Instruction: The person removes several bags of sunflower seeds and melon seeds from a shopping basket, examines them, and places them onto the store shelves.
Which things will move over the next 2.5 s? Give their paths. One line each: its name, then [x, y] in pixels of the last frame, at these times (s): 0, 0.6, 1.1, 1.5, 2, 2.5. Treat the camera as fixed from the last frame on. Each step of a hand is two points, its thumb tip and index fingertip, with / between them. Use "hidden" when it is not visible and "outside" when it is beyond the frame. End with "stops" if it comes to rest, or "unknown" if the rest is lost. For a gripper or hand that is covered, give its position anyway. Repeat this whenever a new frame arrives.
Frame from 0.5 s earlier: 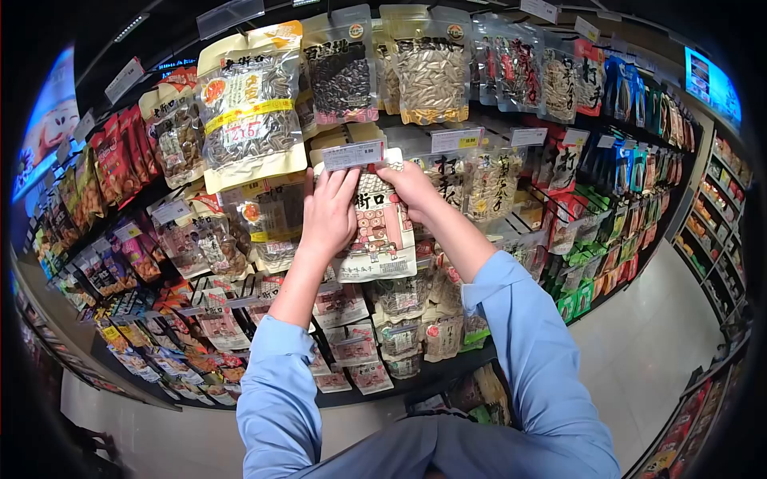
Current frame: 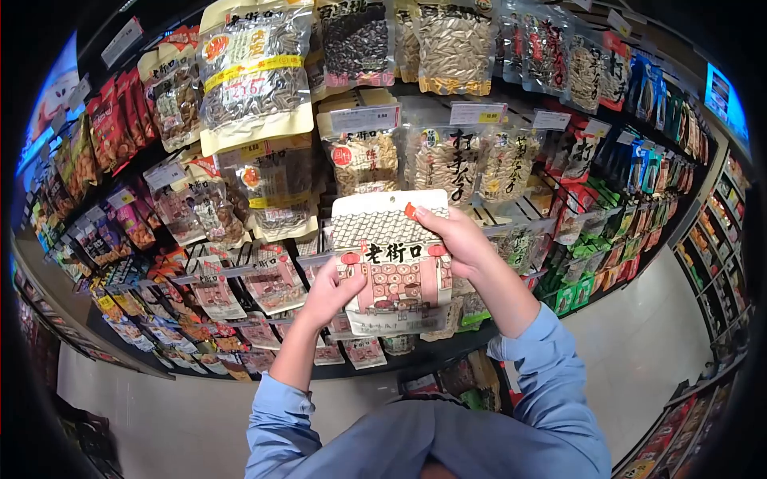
white illustrated sunflower seed bag: [392, 263] [406, 306] [406, 287] [379, 219] [376, 185] [380, 175]
left hand: [363, 279]/[357, 248] [374, 343]/[376, 321] [376, 325]/[357, 288] [393, 214]/[364, 169] [387, 169]/[366, 135] [381, 162]/[367, 132]
right hand: [418, 208]/[404, 208] [443, 242]/[424, 246] [435, 240]/[426, 236] [401, 171]/[392, 167] [396, 141]/[390, 137] [395, 149]/[406, 130]

